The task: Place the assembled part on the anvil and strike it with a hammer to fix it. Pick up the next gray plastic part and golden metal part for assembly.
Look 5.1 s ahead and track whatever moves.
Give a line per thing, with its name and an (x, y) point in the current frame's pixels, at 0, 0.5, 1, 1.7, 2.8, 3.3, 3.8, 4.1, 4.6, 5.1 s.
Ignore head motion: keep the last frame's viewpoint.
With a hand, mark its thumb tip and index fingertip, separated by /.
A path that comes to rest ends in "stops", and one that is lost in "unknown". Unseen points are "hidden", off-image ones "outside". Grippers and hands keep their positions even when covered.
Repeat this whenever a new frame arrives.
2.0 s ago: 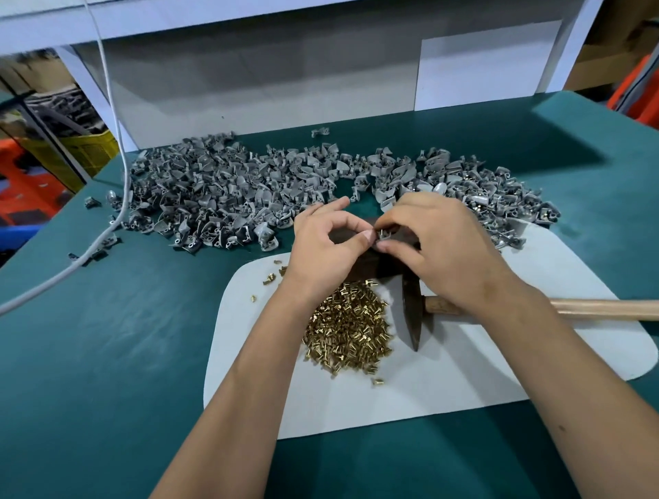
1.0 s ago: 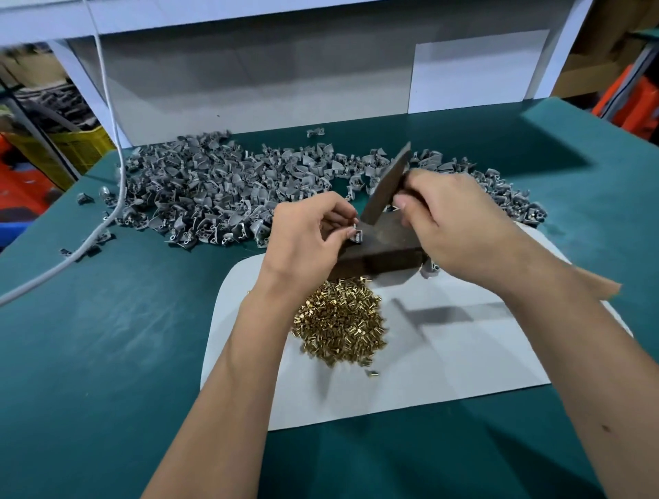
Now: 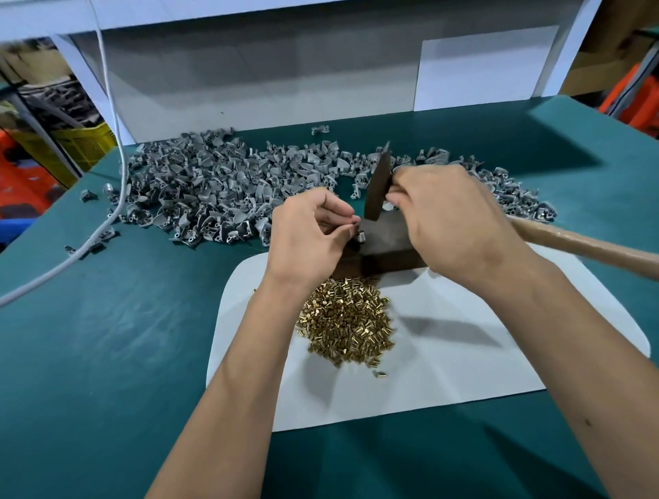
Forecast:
hammer with wooden handle: (517, 227) (516, 232) (519, 245) (530, 246) (525, 285) stops
small gray plastic part: (359, 235) (359, 233) (365, 235) (363, 232) (420, 212) (427, 207) hidden hidden hidden hidden
small gray plastic part: hidden hidden hidden hidden hidden (296, 248) (272, 242) (249, 220) (215, 214) (353, 204)
left hand: (349, 234)/(349, 219) (349, 235)/(346, 220) (356, 237)/(347, 224) (354, 232)/(347, 222) (312, 213)/(311, 210) (274, 245)/(290, 231) (266, 235)/(268, 223) (248, 224)/(258, 211) (225, 211)/(219, 205) (338, 201)/(344, 188)
right hand: (388, 190)/(394, 202) (387, 198)/(392, 206) (399, 169)/(404, 177) (399, 226)/(408, 225) (401, 210)/(423, 215) (422, 196)/(443, 218) (295, 296)/(304, 289) (273, 280)/(269, 273) (287, 242)/(272, 246) (373, 211)/(366, 202)

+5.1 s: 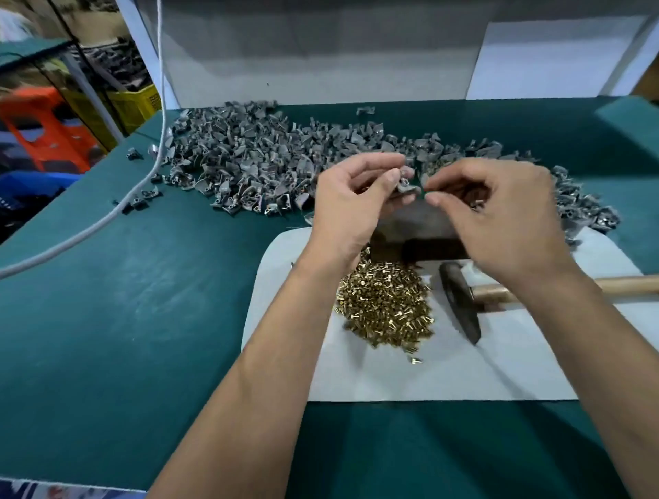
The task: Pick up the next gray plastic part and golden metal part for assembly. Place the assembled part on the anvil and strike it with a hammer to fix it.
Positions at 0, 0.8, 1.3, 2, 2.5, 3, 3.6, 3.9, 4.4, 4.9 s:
hammer with wooden handle: (587, 290) (587, 290) (587, 290) (587, 290) (587, 290) (587, 290) (587, 290) (584, 290) (595, 251) (617, 250)
small gray plastic part: (406, 186) (433, 201) (434, 208) (430, 204) (439, 197) (437, 202) (437, 207) (423, 208) (418, 222) (419, 222)
left hand: (390, 181)/(399, 168) (422, 211)/(430, 189) (430, 217)/(432, 196) (422, 206)/(426, 189) (436, 219)/(435, 195) (435, 219)/(435, 206) (436, 223)/(439, 200) (419, 214)/(421, 206) (410, 226)/(412, 217) (408, 227)/(411, 221)
right hand: (428, 194)/(423, 183) (442, 207)/(453, 185) (446, 213)/(459, 210) (448, 201)/(446, 194) (455, 199)/(453, 197) (454, 204)/(450, 204) (464, 197)/(454, 211) (483, 311)/(478, 289) (474, 200)/(485, 227) (460, 182)/(463, 198)

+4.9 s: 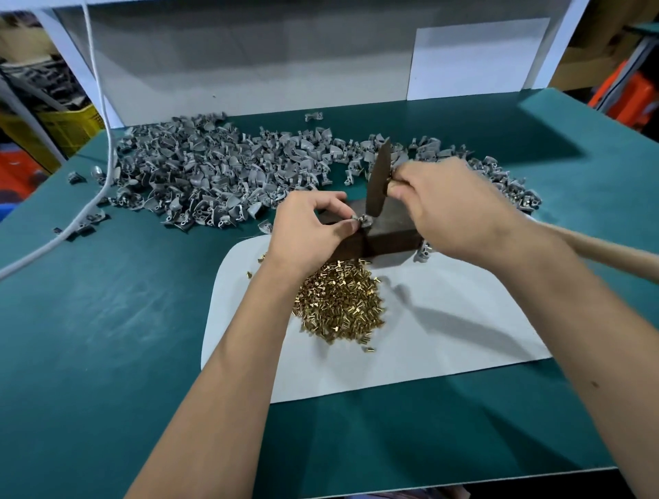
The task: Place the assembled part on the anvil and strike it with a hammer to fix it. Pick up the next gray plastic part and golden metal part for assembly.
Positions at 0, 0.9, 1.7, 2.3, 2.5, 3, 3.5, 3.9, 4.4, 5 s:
hammer with wooden handle: (525, 228) (533, 241) (554, 267) (527, 284) stops
small gray plastic part: (364, 220) (364, 221) (366, 220) (368, 214) (394, 204) (409, 196) hidden hidden hidden hidden
small gray plastic part: (266, 227) (266, 227) (266, 227) (266, 227) (266, 227) (266, 227) (237, 232) (245, 231) (169, 204) (311, 197)
left hand: (355, 225)/(357, 220) (356, 226)/(356, 220) (355, 222)/(361, 221) (353, 215)/(360, 216) (330, 194)/(332, 204) (277, 220)/(292, 206) (257, 218)/(270, 207) (284, 225)/(284, 223) (207, 188)/(200, 199) (332, 178)/(334, 174)
right hand: (393, 180)/(398, 195) (392, 181)/(398, 193) (425, 297)/(427, 279) (362, 220)/(361, 207) (373, 207)/(396, 208) (411, 190)/(415, 192) (308, 223)/(315, 224) (285, 213)/(291, 216) (272, 235)/(260, 236) (377, 204)/(365, 196)

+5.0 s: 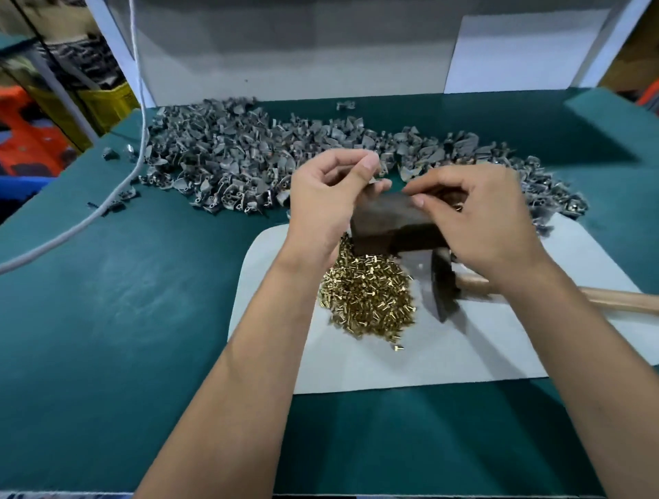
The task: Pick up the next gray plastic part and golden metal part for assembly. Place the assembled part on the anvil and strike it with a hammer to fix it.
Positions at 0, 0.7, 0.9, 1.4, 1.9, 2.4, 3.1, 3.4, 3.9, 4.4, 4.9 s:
hammer with wooden handle: (582, 297) (582, 297) (582, 297) (582, 297) (582, 297) (582, 297) (582, 297) (582, 297) (586, 295) (583, 243) (602, 226)
small gray plastic part: (373, 181) (453, 189) (453, 189) (444, 198) (444, 182) (450, 180) (444, 188) (440, 189) (434, 204) (429, 204) (426, 204)
left hand: (370, 168)/(373, 164) (411, 217)/(409, 183) (411, 217)/(407, 185) (413, 225)/(408, 196) (409, 207)/(407, 183) (418, 210)/(412, 187) (417, 214)/(415, 199) (423, 219)/(412, 204) (401, 208)/(400, 205) (393, 218)/(389, 210) (392, 219)/(394, 212)
right hand: (415, 198)/(404, 189) (422, 203)/(439, 181) (424, 200)/(442, 180) (428, 211)/(434, 194) (431, 194)/(424, 182) (439, 184)/(435, 183) (440, 194)/(435, 193) (430, 198)/(425, 196) (468, 307)/(472, 278) (458, 181)/(479, 210) (450, 165)/(458, 177)

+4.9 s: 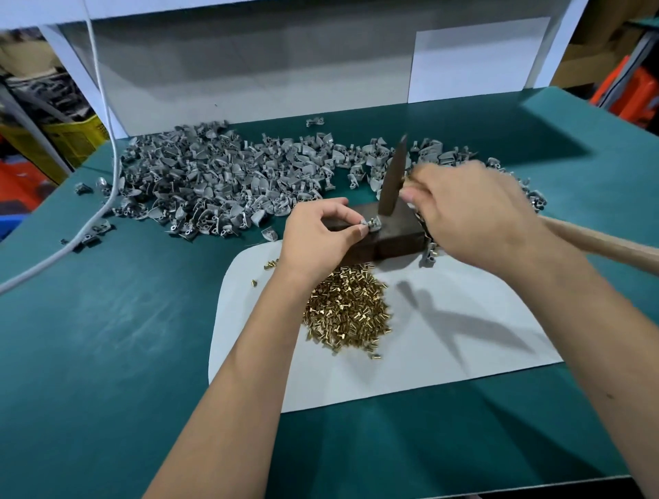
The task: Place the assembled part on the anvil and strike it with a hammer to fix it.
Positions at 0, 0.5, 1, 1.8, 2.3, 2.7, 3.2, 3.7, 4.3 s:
hammer with wooden handle: (541, 226) (514, 255) (548, 232) (519, 258) (561, 276) (564, 290) (564, 290) (564, 290) (546, 289)
left hand: (363, 231)/(363, 224) (363, 232)/(362, 225) (363, 232)/(362, 226) (363, 232)/(362, 225) (361, 227)/(367, 226) (363, 231)/(368, 231) (367, 217)/(376, 223) (358, 215)/(369, 223) (363, 220)/(364, 216)
right hand: (407, 177)/(418, 187) (398, 191)/(405, 196) (406, 163)/(417, 172) (398, 201)/(409, 209) (431, 298)/(441, 283) (416, 249)/(424, 242) (367, 227)/(387, 222) (360, 221)/(383, 236) (432, 297)/(451, 276)

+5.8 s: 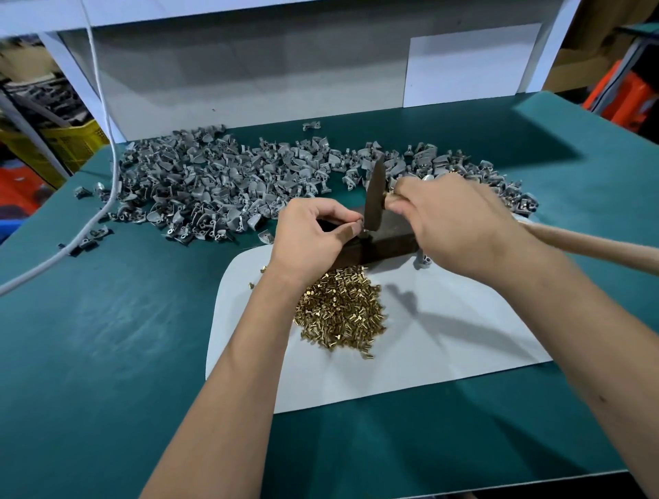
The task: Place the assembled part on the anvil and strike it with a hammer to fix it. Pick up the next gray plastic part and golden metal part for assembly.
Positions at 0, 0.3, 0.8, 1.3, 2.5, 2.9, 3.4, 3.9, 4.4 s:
hammer with wooden handle: (530, 231) (527, 221) (528, 246) (503, 238) (475, 290) stops
small gray plastic part: (364, 229) (362, 227) (365, 228) (365, 228) (371, 224) (425, 210) hidden hidden hidden
small gray plastic part: (266, 237) (266, 237) (266, 237) (266, 237) (266, 237) (265, 237) (265, 237) (251, 235) (229, 208)
left hand: (358, 226)/(359, 224) (356, 226)/(359, 223) (356, 235)/(355, 227) (359, 234)/(357, 225) (360, 229)/(364, 225) (270, 219)/(274, 208) (266, 234)/(270, 224) (241, 236)/(252, 233) (227, 210)/(243, 199)
right hand: (393, 195)/(402, 207) (390, 193)/(403, 204) (402, 190)/(412, 201) (394, 177)/(397, 179) (364, 241)/(363, 216) (424, 204)/(438, 183) (284, 267)/(282, 261) (242, 274)/(256, 267) (263, 253)/(260, 252)

